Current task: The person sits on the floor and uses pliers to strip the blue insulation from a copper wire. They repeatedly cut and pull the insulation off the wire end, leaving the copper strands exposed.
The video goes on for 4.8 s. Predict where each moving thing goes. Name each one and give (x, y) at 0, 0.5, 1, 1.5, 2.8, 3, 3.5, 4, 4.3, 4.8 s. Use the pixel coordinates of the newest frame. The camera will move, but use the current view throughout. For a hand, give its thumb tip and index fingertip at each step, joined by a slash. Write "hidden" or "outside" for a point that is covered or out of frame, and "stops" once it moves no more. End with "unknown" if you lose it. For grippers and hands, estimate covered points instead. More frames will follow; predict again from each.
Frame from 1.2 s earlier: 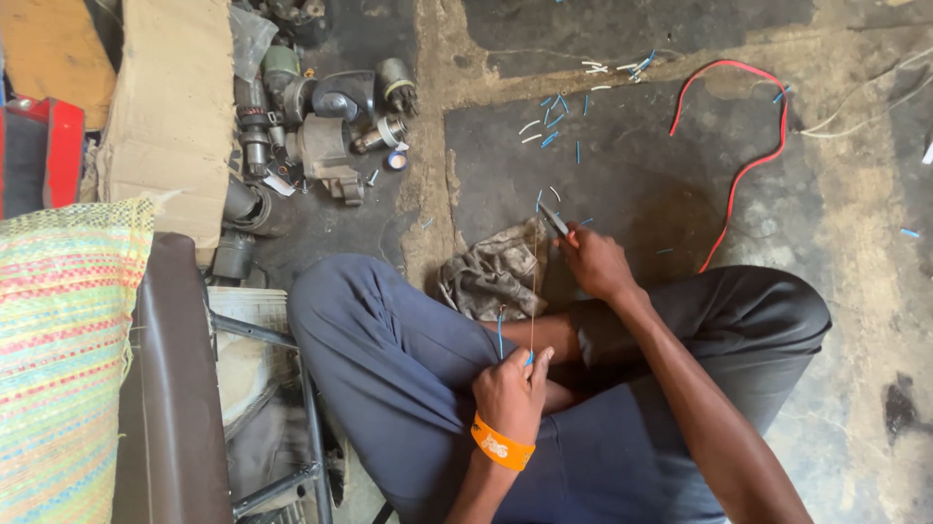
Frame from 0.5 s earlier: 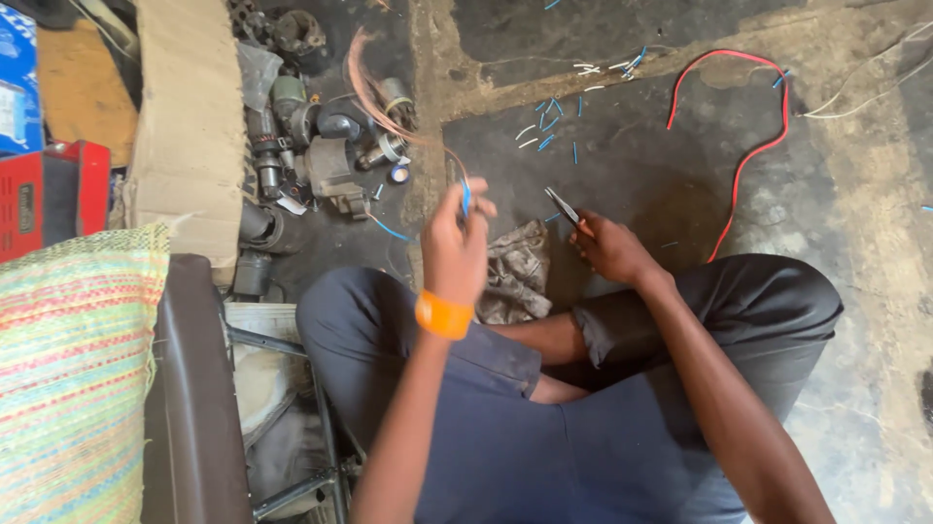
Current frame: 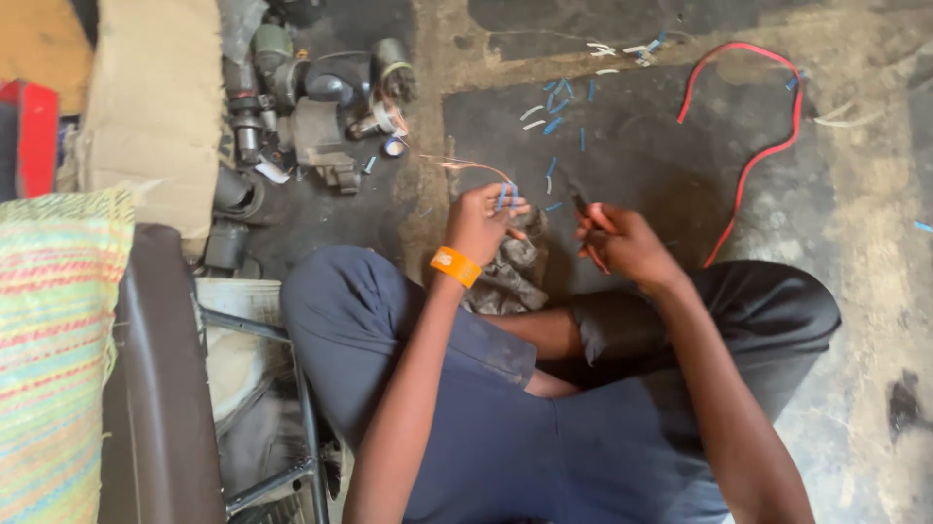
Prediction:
red-handled needle-nose pliers: (588, 223) (565, 230) (556, 236) (592, 207) (557, 214) (551, 215) (564, 229) (570, 219) (567, 224) (571, 208)
blue insulated copper wire: (493, 173) (507, 186) (515, 198) (575, 178) (560, 205) (561, 207) (574, 219) (580, 210) (573, 214) (564, 209)
left hand: (512, 207)/(518, 191) (517, 214)/(521, 187) (519, 223)/(523, 194) (515, 214)/(502, 197) (538, 207)/(538, 204) (536, 208)/(535, 207) (553, 221)/(545, 220) (555, 216)/(548, 216) (549, 218)/(542, 214) (553, 196)/(549, 177)
right hand: (585, 231)/(581, 227) (576, 249)/(570, 244) (566, 256)/(559, 238) (586, 221)/(578, 216) (557, 237)/(556, 205) (561, 252)/(559, 214) (566, 252)/(570, 249) (572, 236)/(570, 252) (565, 245)/(569, 247) (574, 251)/(567, 225)

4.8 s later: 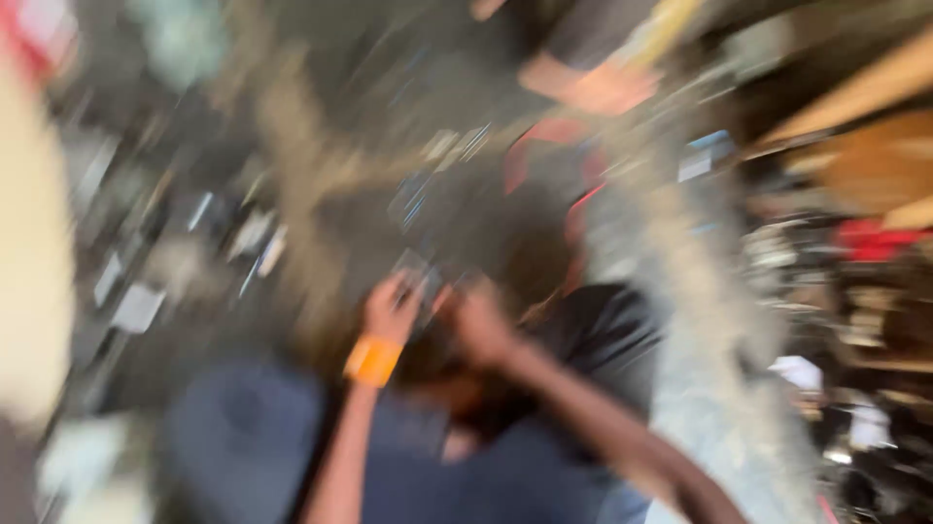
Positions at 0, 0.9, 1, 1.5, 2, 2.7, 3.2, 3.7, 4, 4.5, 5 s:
red-handled needle-nose pliers: (440, 293) (410, 300) (412, 299) (417, 289) (447, 276) (425, 308) (422, 294) (424, 296) (422, 293) (422, 293) (430, 282)
blue insulated copper wire: (431, 297) (410, 294) (410, 292) (417, 283) (440, 280) (413, 297) (421, 275) (419, 279) (416, 274) (420, 274) (429, 267)
left hand: (422, 286)/(413, 271) (399, 306)/(393, 308) (399, 305)/(393, 307) (404, 296)/(400, 298) (426, 322)/(439, 332) (408, 299)/(397, 259) (427, 296)/(410, 291) (420, 301)/(409, 307) (421, 300)/(411, 303) (420, 300)/(399, 318) (419, 297)/(393, 317)
right hand: (456, 328)/(441, 308) (414, 324)/(419, 321) (415, 323)/(422, 322) (422, 315)/(426, 315) (452, 301)/(456, 306) (421, 314)/(427, 333) (426, 304)/(431, 310) (427, 317)/(429, 316) (426, 314)/(430, 317) (426, 314)/(432, 319) (429, 302)/(431, 306)

